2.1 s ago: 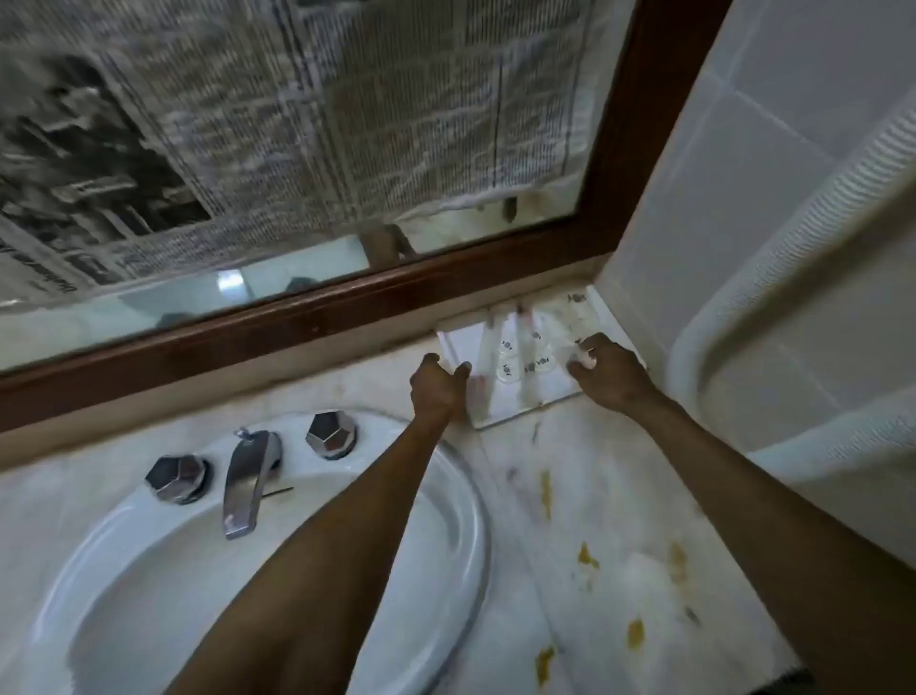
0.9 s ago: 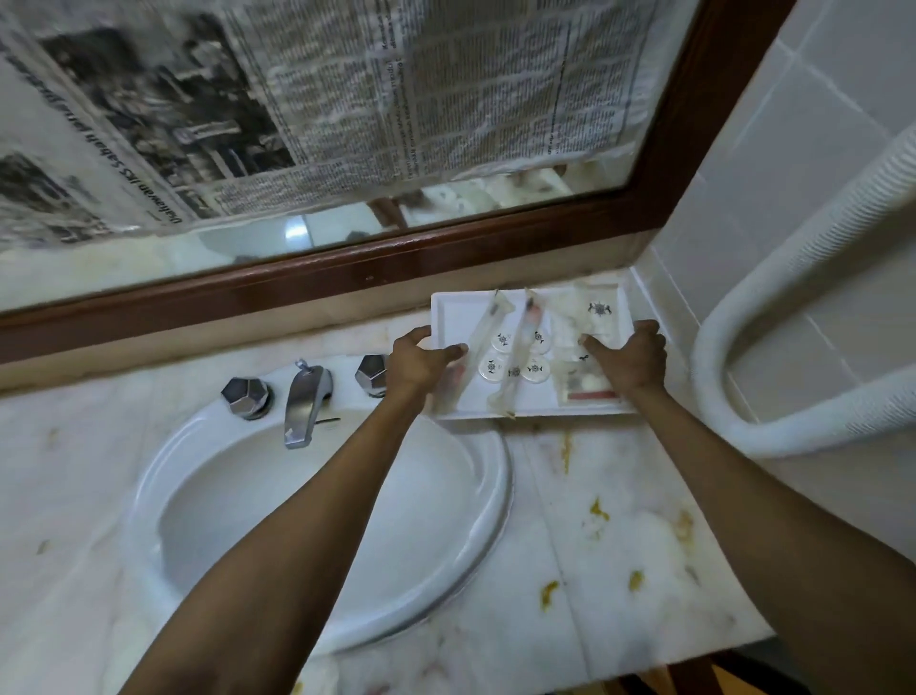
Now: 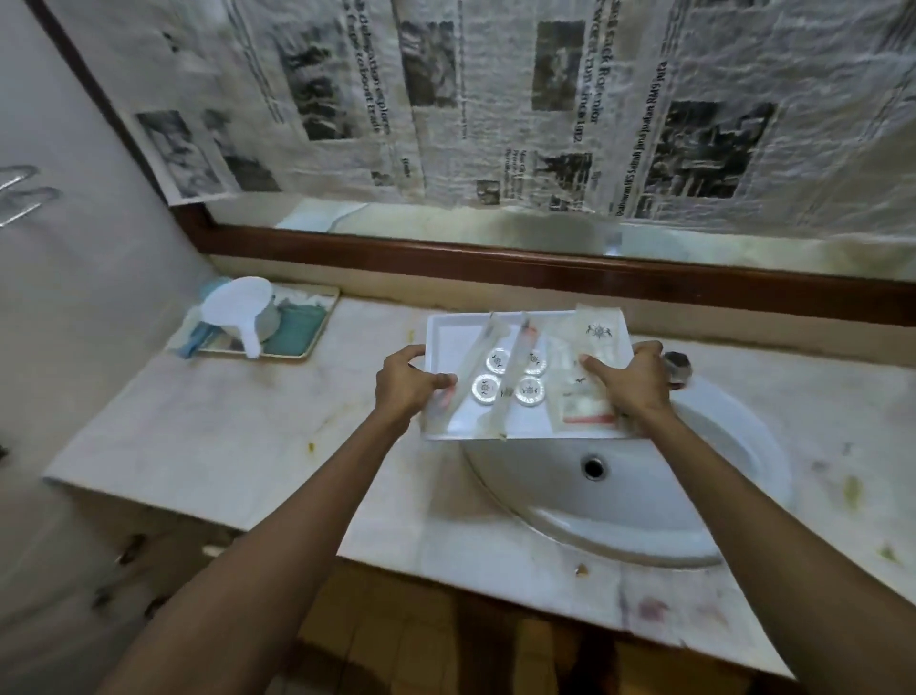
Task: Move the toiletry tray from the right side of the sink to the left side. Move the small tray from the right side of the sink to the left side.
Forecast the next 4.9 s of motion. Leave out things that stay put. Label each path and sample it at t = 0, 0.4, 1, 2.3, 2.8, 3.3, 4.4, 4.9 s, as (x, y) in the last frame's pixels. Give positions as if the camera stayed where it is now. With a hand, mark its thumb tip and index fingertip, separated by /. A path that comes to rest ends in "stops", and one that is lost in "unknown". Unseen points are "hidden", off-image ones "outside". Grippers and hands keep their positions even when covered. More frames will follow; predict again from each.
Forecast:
white toiletry tray: (530, 374) (358, 385) (174, 463) (162, 450) (157, 436) (142, 429) (132, 429) (132, 429)
left hand: (456, 379)/(431, 352) (265, 409)/(235, 393) (69, 503)/(33, 504) (50, 507)/(53, 495) (62, 494)/(57, 483) (65, 459)/(55, 463) (243, 325)/(241, 311) (247, 301)/(247, 291)
right hand: (581, 356)/(629, 353) (386, 345)/(426, 340) (193, 392)/(222, 382) (185, 430)/(208, 390) (194, 409)/(207, 375) (180, 387)/(185, 373) (311, 305)/(329, 301) (327, 307)/(336, 305)

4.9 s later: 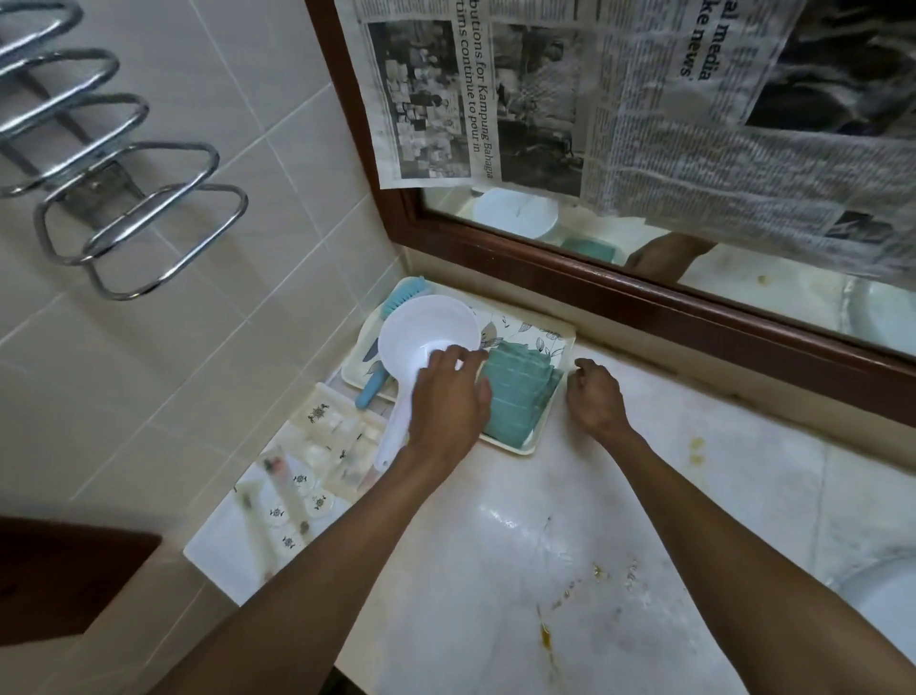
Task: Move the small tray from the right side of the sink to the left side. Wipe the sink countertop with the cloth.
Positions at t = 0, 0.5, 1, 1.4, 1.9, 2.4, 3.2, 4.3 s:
green cleaning cloth: (517, 391) (520, 384) (528, 384) (574, 351) (680, 457) (637, 429) (682, 421) (840, 508)
left hand: (483, 376)/(481, 352) (525, 396)/(491, 368) (503, 396)/(510, 365) (554, 374)/(572, 338) (654, 429)/(634, 398) (666, 442)/(664, 402) (719, 414)/(683, 384) (884, 545)/(899, 512)
right hand: (575, 376)/(580, 364) (581, 401)/(604, 373) (582, 402)/(604, 374) (643, 411)/(654, 384) (821, 502)/(837, 485) (822, 500)/(837, 474) (876, 508)/(865, 486) outside

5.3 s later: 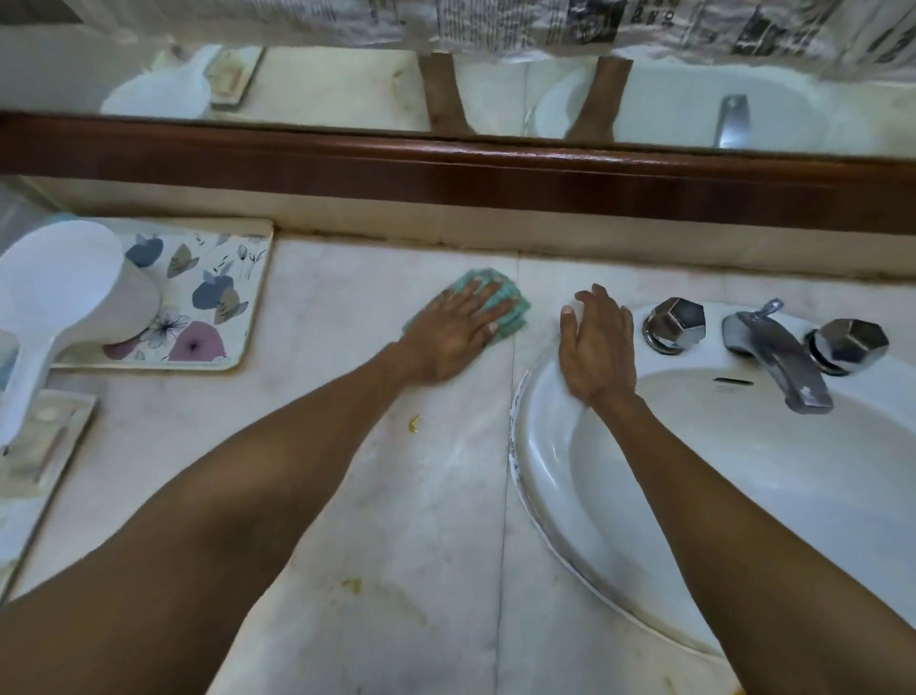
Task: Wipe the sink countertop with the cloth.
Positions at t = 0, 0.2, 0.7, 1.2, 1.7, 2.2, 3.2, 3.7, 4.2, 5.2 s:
green cleaning cloth: (477, 311) (450, 297) (400, 396) (427, 448) (450, 456) (402, 428) (202, 482) (82, 548) (117, 552) (377, 636)
left hand: (494, 325)/(510, 297) (467, 303)/(479, 276) (417, 412)/(435, 378) (441, 476)/(470, 442) (475, 481)/(494, 440) (428, 449)/(439, 405) (237, 483)/(230, 443) (114, 543)/(109, 499) (150, 559)/(149, 510) (401, 671)/(424, 611)
right hand: (574, 311)/(582, 302) (559, 327)/(573, 312) (547, 332)/(566, 319) (558, 333)/(564, 323) (554, 345)/(559, 332) (523, 357)/(535, 339) (379, 427)/(401, 387) (301, 468)/(309, 424) (331, 474)/(340, 431) (545, 535)/(532, 481)

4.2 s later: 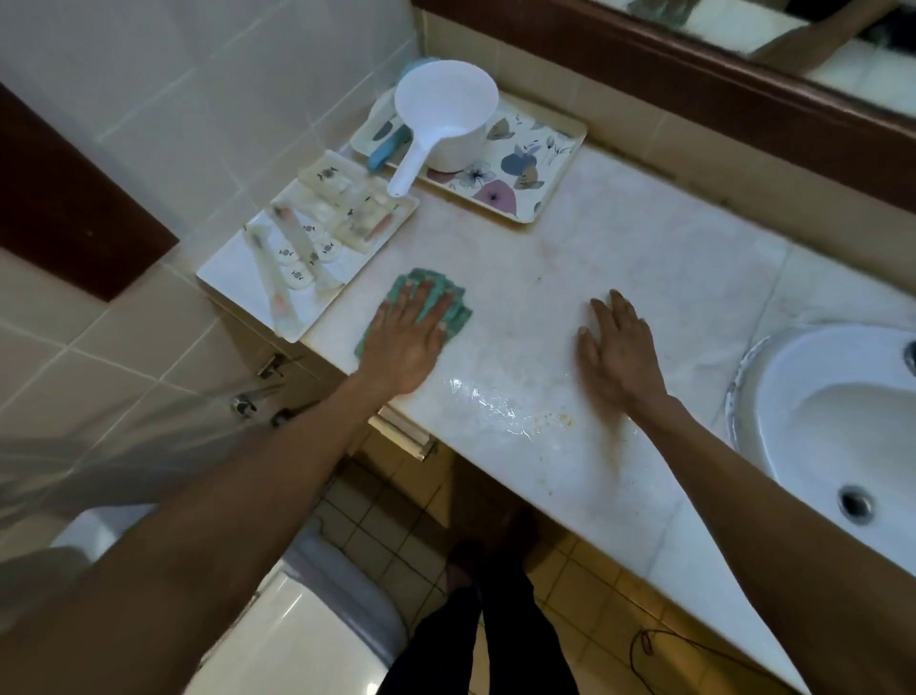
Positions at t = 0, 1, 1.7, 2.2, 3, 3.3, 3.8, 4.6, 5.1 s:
green cleaning cloth: (417, 311) (594, 457) (702, 520) (836, 658) (817, 633) outside outside outside outside
left hand: (438, 326)/(442, 295) (604, 490)/(634, 461) (707, 552)/(722, 511) (913, 693)/(844, 618) (820, 667)/(841, 613) outside outside outside outside
right hand: (586, 333)/(597, 307) (760, 458)/(763, 413) outside/(890, 572) outside outside outside outside outside outside

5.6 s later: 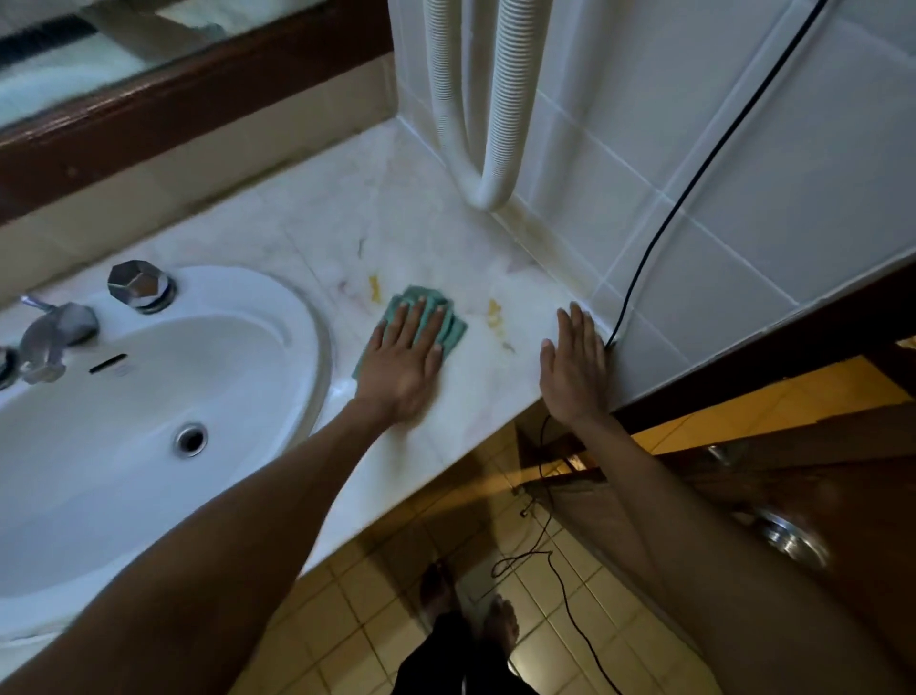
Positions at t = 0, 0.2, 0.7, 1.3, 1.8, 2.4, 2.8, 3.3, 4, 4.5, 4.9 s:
green cleaning cloth: (415, 327) (460, 315) (459, 298) (477, 300) (475, 288) (477, 242) (470, 334) (378, 270) (425, 292) (406, 234) (400, 165)
left hand: (435, 345)/(435, 307) (485, 326)/(474, 290) (487, 310)/(477, 275) (507, 311)/(497, 275) (503, 299)/(497, 265) (499, 252)/(496, 224) (491, 358)/(498, 321) (403, 274)/(373, 250) (449, 313)/(450, 277) (423, 251)/(428, 223) (411, 180)/(417, 156)
right hand: (550, 341)/(563, 310) (549, 341)/(563, 312) (548, 342)/(565, 311) (561, 338)/(564, 313) (570, 326)/(568, 313) (571, 315)/(566, 308) (565, 314)/(559, 310) (526, 295)/(528, 289) (505, 277)/(507, 270) (482, 259)/(488, 250) (456, 226)/(468, 221)

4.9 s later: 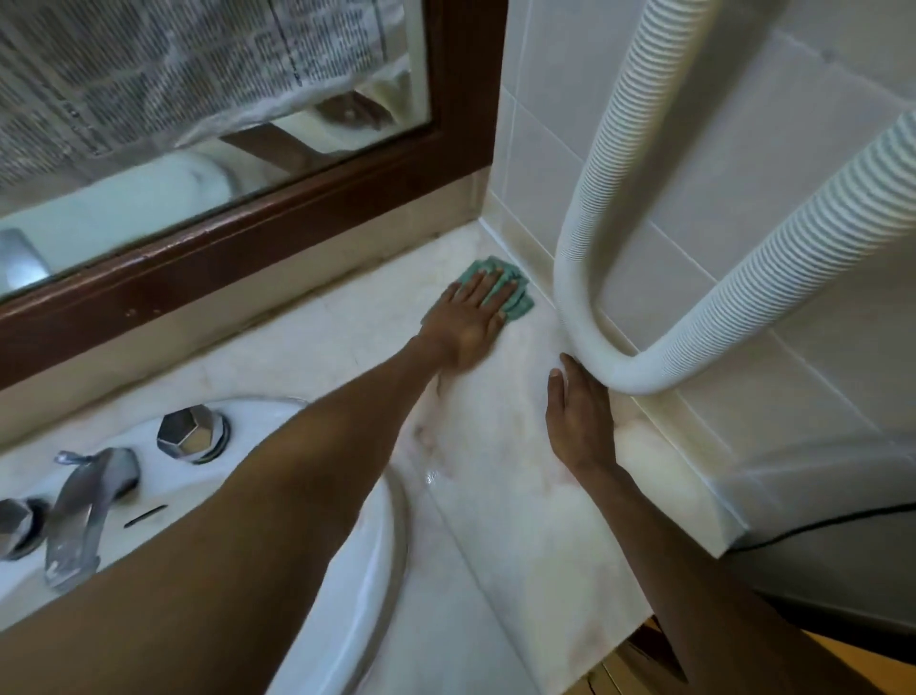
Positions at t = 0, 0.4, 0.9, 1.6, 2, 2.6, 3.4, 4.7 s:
green cleaning cloth: (490, 291) (472, 315) (444, 249) (366, 336) (385, 356) (492, 400) (436, 658) outside
left hand: (502, 311)/(508, 279) (485, 335)/(498, 304) (465, 261)/(464, 232) (383, 353)/(379, 315) (413, 367)/(387, 334) (522, 426)/(516, 382) (467, 694)/(465, 626) outside
right hand: (557, 375)/(564, 359) (538, 346)/(552, 331) (522, 326)/(537, 315) (480, 340)/(506, 312) (496, 342)/(510, 318) (575, 436)/(576, 407) (513, 537)/(515, 494) outside

